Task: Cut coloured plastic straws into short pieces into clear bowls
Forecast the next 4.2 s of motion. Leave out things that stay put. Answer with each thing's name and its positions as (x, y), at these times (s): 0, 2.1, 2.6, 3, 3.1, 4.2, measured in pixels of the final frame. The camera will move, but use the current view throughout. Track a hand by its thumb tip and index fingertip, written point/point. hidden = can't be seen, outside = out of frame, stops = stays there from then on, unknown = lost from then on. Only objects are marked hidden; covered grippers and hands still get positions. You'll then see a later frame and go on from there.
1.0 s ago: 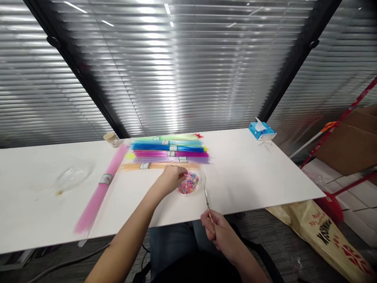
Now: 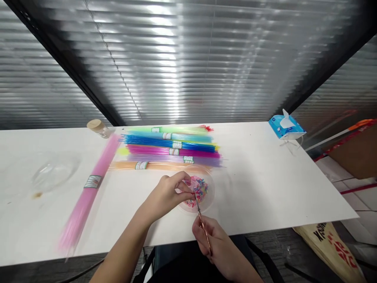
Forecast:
rose-gold scissors: (200, 216) hidden hidden hidden hidden (234, 177)
dark blue straw bundle: (172, 145) (172, 145) (172, 145) (172, 145) (172, 146) (166, 158)
left hand: (193, 196)/(188, 188) (185, 189)/(185, 191) (170, 175)/(173, 173) (160, 162)/(168, 145) (164, 164)/(173, 143) (175, 155)/(174, 149)

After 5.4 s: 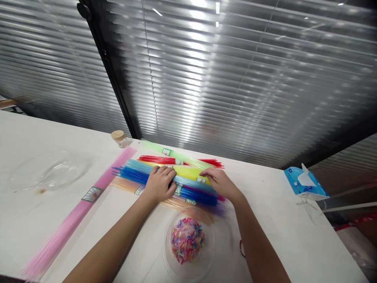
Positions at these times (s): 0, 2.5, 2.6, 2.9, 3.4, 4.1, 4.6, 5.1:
light pink straw bundle: (90, 197) (90, 197) (90, 197) (85, 202) (76, 196) (175, 169) (177, 167) (179, 165)
light blue straw bundle: (170, 175) (179, 177) stops
small bunch of yellow, blue and pale straws: hidden hidden (223, 135) (218, 136) (219, 142) (225, 147) (228, 149) (256, 124)
left hand: (174, 182)/(177, 176) (187, 181)/(182, 175) (186, 178)/(183, 170) (114, 174)/(111, 167) (91, 187)/(89, 189) (183, 174)/(189, 168) (179, 171)/(184, 167) (182, 172)/(185, 165)

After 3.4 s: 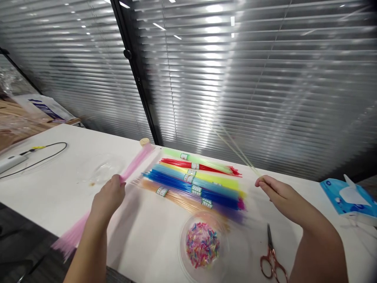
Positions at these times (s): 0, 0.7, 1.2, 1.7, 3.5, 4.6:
light pink straw bundle: (115, 189) (192, 171) (193, 169) (195, 168) (189, 168) (189, 168)
small bunch of yellow, blue and pale straws: (234, 147) (241, 151) (245, 154) (274, 127) hidden (136, 188)
left hand: (125, 182)/(124, 183) (199, 176)/(205, 172) (195, 174)/(200, 171) (198, 174)/(201, 169) (196, 192)/(202, 168) (161, 214)/(155, 217)
right hand: (259, 182)/(258, 190) (229, 179)/(227, 182) (277, 188)/(277, 190) (295, 184)/(300, 197) unknown

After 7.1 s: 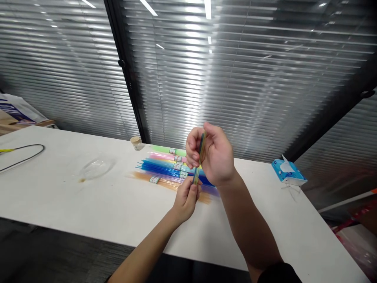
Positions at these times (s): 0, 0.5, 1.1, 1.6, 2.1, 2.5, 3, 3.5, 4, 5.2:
small bunch of yellow, blue and pale straws: (199, 161) (198, 165) (203, 165) (154, 162) (179, 169) (163, 173) (142, 200) (139, 202) (144, 193) (153, 224)
left hand: (194, 184)/(199, 188) (194, 186)/(200, 188) (197, 188)/(202, 194) (149, 156)/(162, 168) (184, 191)/(188, 196) (167, 186)/(173, 192) (121, 193)/(134, 197) (126, 199)/(142, 206) (140, 187)/(153, 193) (182, 214)/(178, 219)
right hand: (204, 122)/(197, 147) (214, 113)/(196, 149) (201, 159)/(193, 166) (206, 198)/(200, 192) (185, 213)/(182, 208) (186, 215)/(187, 207) (221, 215)/(207, 214) (206, 216)/(198, 220) (202, 224)/(200, 236) unknown

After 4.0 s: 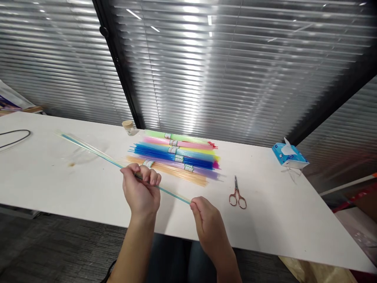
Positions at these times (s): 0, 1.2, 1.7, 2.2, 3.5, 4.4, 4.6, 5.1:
small bunch of yellow, blue and pale straws: (128, 171) (142, 204) (135, 224) (161, 188) (161, 174) (146, 191) (148, 197) (142, 212)
left hand: (124, 165)/(139, 171) (174, 195)/(171, 200) (173, 197)/(171, 206) (189, 176)/(187, 174) (196, 158)/(185, 168) (197, 190)/(187, 189) (200, 189)/(194, 193) (192, 198)/(182, 200)

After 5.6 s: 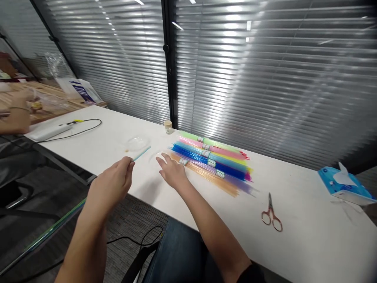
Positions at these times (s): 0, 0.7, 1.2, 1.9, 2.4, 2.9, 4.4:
rose-gold scissors: (271, 212) (271, 212) (271, 212) (271, 212) (271, 212) (271, 208) (234, 215)
empty clear plastic bowl: (159, 160) (231, 190) (232, 180) (228, 181) stops
small bunch of yellow, blue and pale straws: (94, 194) (187, 150) (197, 161) (190, 162) (191, 166) (183, 164) (187, 167)
left hand: (134, 165)/(131, 169) (225, 155)/(217, 159) (225, 170)/(216, 174) (222, 172)/(212, 176) (217, 175)/(215, 179) (211, 174)/(212, 180) (222, 181)/(211, 185)
right hand: (162, 170)/(158, 160) (241, 219)/(238, 203) (240, 204)/(241, 191) (231, 187)/(243, 172) (230, 189)/(244, 173) (274, 219)/(277, 225) (233, 218)/(222, 233)

